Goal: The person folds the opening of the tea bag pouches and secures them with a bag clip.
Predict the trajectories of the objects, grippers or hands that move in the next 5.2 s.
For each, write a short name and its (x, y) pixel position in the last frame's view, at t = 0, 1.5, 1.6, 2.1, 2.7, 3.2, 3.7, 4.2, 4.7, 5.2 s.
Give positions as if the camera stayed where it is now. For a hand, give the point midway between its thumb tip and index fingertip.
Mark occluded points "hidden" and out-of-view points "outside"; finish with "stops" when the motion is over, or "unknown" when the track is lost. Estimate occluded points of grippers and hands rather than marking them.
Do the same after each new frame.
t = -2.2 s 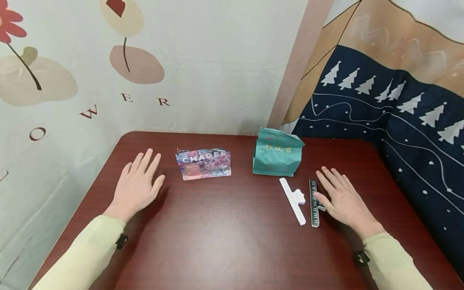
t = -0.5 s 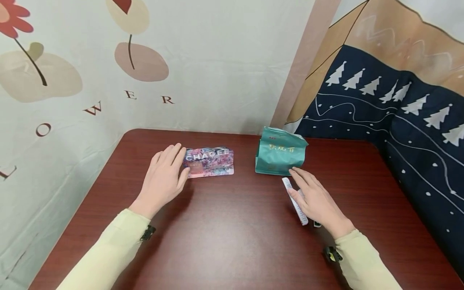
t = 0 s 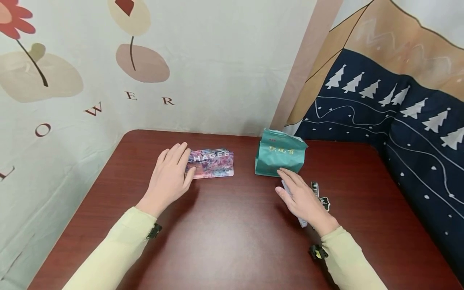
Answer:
colorful floral CHAGEE tea pouch: (209, 164) (209, 164) (209, 164) (216, 159) (214, 161) (214, 163) (215, 166) (217, 168) stops
left hand: (184, 159) (205, 154) (207, 154) (209, 153) (212, 150) (211, 154) (214, 157) stops
right hand: (271, 180) (235, 170) (234, 168) (227, 164) (224, 162) (223, 163) stops

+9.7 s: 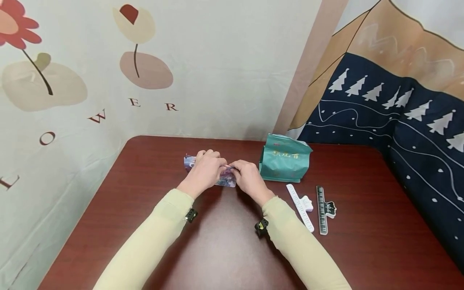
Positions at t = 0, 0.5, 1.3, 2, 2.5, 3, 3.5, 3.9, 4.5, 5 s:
right hand: (223, 169) (224, 170) (224, 171) (224, 171) (225, 171) (226, 171) (228, 172) (230, 174) (250, 183) (269, 187)

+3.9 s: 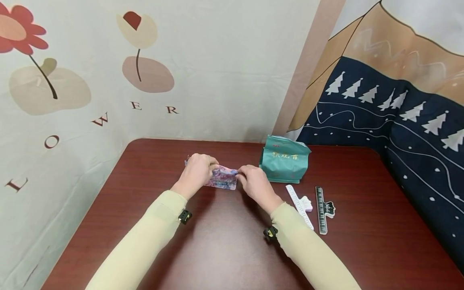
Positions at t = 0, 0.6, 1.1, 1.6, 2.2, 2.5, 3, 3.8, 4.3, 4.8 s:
right hand: (231, 175) (250, 184) (269, 187) (279, 192) (286, 193) (289, 195) (294, 200) (294, 201) (290, 198) (287, 194)

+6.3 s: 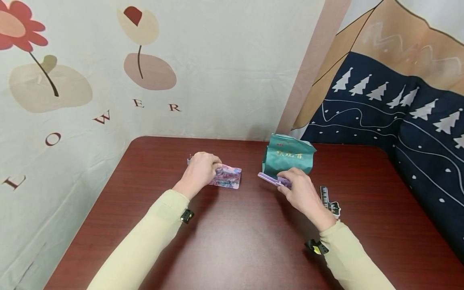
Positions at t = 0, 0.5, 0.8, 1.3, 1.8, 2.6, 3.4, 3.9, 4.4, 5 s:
white-lavender bag clip: (278, 182) (270, 178) (267, 176) (262, 175) (260, 174) (257, 173) (254, 173) stops
right hand: (272, 182) (265, 177) (262, 175) (258, 174) (255, 174) (252, 172) (250, 173) stops

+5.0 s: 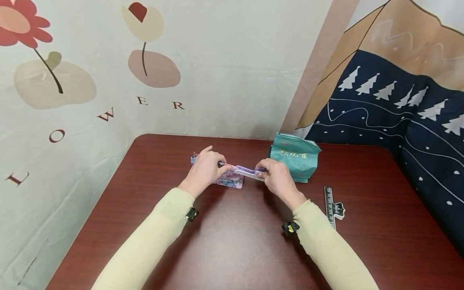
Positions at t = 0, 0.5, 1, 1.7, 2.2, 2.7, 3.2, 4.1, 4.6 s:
white-lavender bag clip: (254, 173) (252, 172) (249, 172) (248, 172) (244, 170) (244, 171) (242, 170) (238, 170) (238, 169)
left hand: (223, 167) (222, 167) (222, 167) (218, 165) (218, 164) (211, 164) stops
right hand: (251, 172) (248, 171) (245, 171) (244, 171) (241, 170) (241, 170) (239, 171) (235, 169) (235, 169)

